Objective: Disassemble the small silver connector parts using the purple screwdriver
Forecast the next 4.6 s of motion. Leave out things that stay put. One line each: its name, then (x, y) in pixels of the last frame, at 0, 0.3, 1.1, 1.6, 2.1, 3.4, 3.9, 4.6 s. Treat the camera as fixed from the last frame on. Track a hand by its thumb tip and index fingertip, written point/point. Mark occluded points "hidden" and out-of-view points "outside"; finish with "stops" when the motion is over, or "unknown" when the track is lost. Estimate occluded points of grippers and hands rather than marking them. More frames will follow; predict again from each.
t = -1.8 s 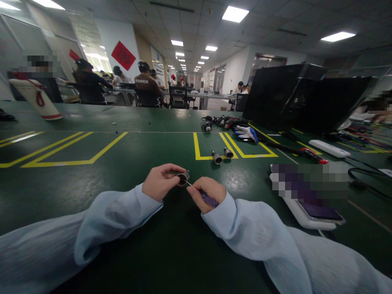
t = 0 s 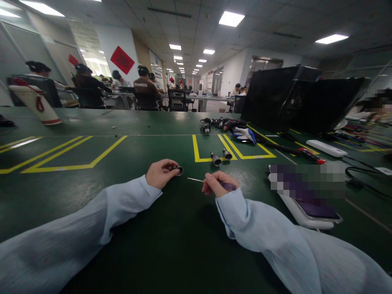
small silver connector: (178, 171) (183, 180) (184, 188) (182, 188) (179, 187) (179, 187) (181, 190) (182, 192)
purple screwdriver: (214, 184) (216, 184) (210, 195) (209, 191) (208, 188) (205, 188) (205, 199) (205, 200)
left hand: (181, 171)/(179, 167) (188, 188)/(191, 177) (194, 190)/(189, 191) (191, 188)/(187, 190) (189, 187)/(184, 190) (189, 188)/(184, 190) (191, 192)/(186, 193) (191, 193)/(188, 195)
right hand: (206, 173)/(206, 185) (208, 172)/(209, 185) (197, 187)/(198, 198) (198, 182)/(199, 192) (201, 179)/(200, 190) (199, 180)/(199, 189) (193, 193)/(195, 204) (192, 194)/(195, 203)

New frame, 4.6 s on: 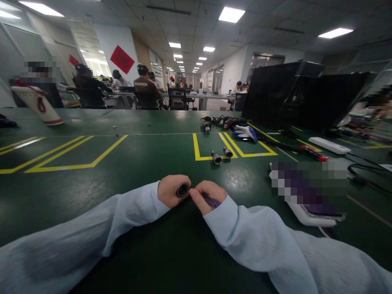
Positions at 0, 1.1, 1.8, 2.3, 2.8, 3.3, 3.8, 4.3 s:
small silver connector: (182, 190) (180, 188) (183, 192) (183, 192) (181, 188) (182, 192) (181, 188) (164, 168)
purple screwdriver: (205, 198) (207, 192) (207, 192) (209, 189) (207, 188) (208, 188) (210, 186) (211, 182)
left hand: (191, 192)/(188, 193) (191, 191)/(186, 193) (193, 196)/(189, 196) (194, 197)/(189, 195) (193, 193)/(186, 193) (193, 195)/(187, 195) (194, 196)/(188, 192) (165, 166)/(169, 169)
right hand: (191, 192)/(194, 201) (195, 184)/(195, 195) (194, 186)/(197, 198) (199, 179)/(199, 190) (200, 176)/(200, 187) (200, 177)/(200, 187) (203, 175)/(203, 185) (206, 171)/(206, 182)

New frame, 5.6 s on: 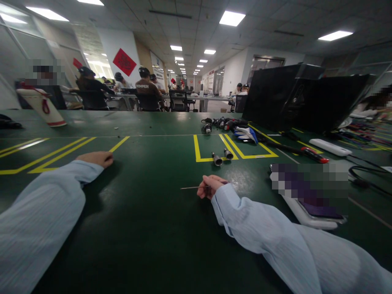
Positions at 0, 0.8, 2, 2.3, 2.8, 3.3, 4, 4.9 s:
small silver connector: hidden (166, 194) (182, 206) (181, 208) (182, 206) (183, 192) (184, 194) (181, 195)
purple screwdriver: (207, 187) (214, 182) (209, 194) (208, 196) (208, 193) (216, 185) (209, 202) (209, 202)
left hand: (114, 159)/(111, 162) (195, 218)/(192, 218) (185, 219)/(192, 208) (185, 221)/(192, 209) (186, 220)/(191, 207) (186, 205)/(191, 187) (189, 198)/(193, 188) (187, 196)/(191, 188)
right hand: (202, 176)/(202, 186) (207, 172)/(207, 181) (199, 188)/(203, 202) (196, 192)/(200, 206) (197, 188)/(203, 202) (210, 176)/(208, 189) (196, 201)/(195, 207) (195, 203)/(194, 208)

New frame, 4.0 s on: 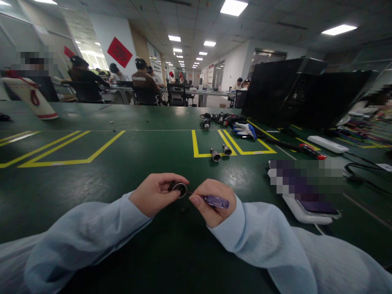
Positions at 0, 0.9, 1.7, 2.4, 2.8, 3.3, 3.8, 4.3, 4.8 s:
small silver connector: (179, 190) (177, 191) (179, 192) (179, 194) (179, 195) (176, 192) (180, 201) (179, 197) (179, 190)
purple screwdriver: (206, 198) (206, 199) (206, 200) (207, 198) (206, 196) (219, 175) (206, 184) (204, 191) (210, 188)
left hand: (185, 194)/(189, 184) (183, 192)/(188, 184) (185, 193)/(190, 185) (186, 193)/(191, 187) (185, 193)/(190, 187) (184, 191)/(187, 188) (186, 199)/(190, 194) (185, 199)/(190, 189) (184, 192)/(187, 181)
right hand: (192, 198)/(192, 204) (191, 200)/(190, 205) (192, 199)/(191, 205) (194, 198)/(192, 205) (191, 195)/(191, 202) (204, 171)/(206, 185) (194, 180)/(197, 193) (191, 186)/(196, 198) (196, 185)/(196, 195)

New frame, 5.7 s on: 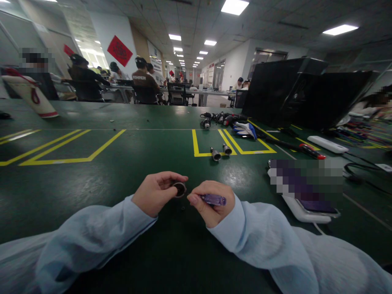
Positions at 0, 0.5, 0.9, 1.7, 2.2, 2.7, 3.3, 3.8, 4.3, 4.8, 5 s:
small silver connector: (179, 189) (176, 185) (176, 184) (179, 186) (180, 186) (180, 186) (177, 190) (124, 148) (140, 149) (185, 189) (184, 192)
purple screwdriver: (205, 198) (204, 191) (200, 193) (201, 195) (198, 192) (209, 189) (203, 205) (204, 198) (210, 176) (217, 186) (213, 202)
left hand: (186, 189)/(188, 181) (182, 185)/(183, 177) (182, 185)/(183, 176) (182, 187)/(181, 177) (183, 187)/(183, 177) (182, 187)/(185, 177) (181, 189)/(186, 182) (124, 142)/(128, 144) (150, 155)/(147, 146) (199, 194)/(192, 189) (197, 199)/(191, 198)
right hand: (190, 198)/(190, 204) (190, 189)/(192, 200) (186, 195)/(190, 204) (187, 194)/(190, 205) (187, 184)/(191, 195) (195, 188)/(193, 192) (187, 206)/(185, 204) (190, 200)/(189, 202) (201, 171)/(200, 178) (207, 172)/(203, 190) (196, 196)/(200, 209)

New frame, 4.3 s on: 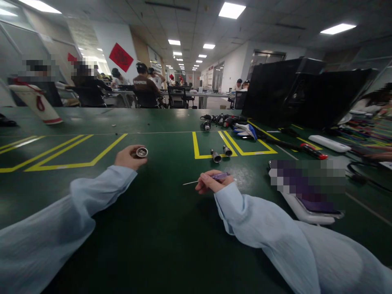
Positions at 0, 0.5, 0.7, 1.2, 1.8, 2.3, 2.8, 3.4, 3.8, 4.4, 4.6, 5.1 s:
small silver connector: (141, 153) (185, 191) (185, 195) (183, 195) (179, 172) (176, 166) (177, 167) (174, 164) (173, 165) (177, 168) stops
purple screwdriver: (209, 179) (216, 189) (213, 205) (212, 189) (199, 169) (197, 161) (196, 165) stops
left hand: (151, 158)/(148, 149) (199, 197)/(192, 192) (197, 201)/(191, 201) (196, 198)/(190, 201) (188, 172)/(184, 173) (184, 167)/(180, 168) (183, 167)/(179, 170) (182, 165)/(178, 166) (182, 167)/(178, 167) (184, 170)/(180, 171) stops
right hand: (200, 174)/(200, 181) (206, 174)/(202, 193) (196, 198)/(199, 211) (204, 175)/(200, 193) (197, 154)/(193, 168) (186, 153)/(186, 165) (186, 157)/(184, 168) (187, 154)/(185, 165) unknown

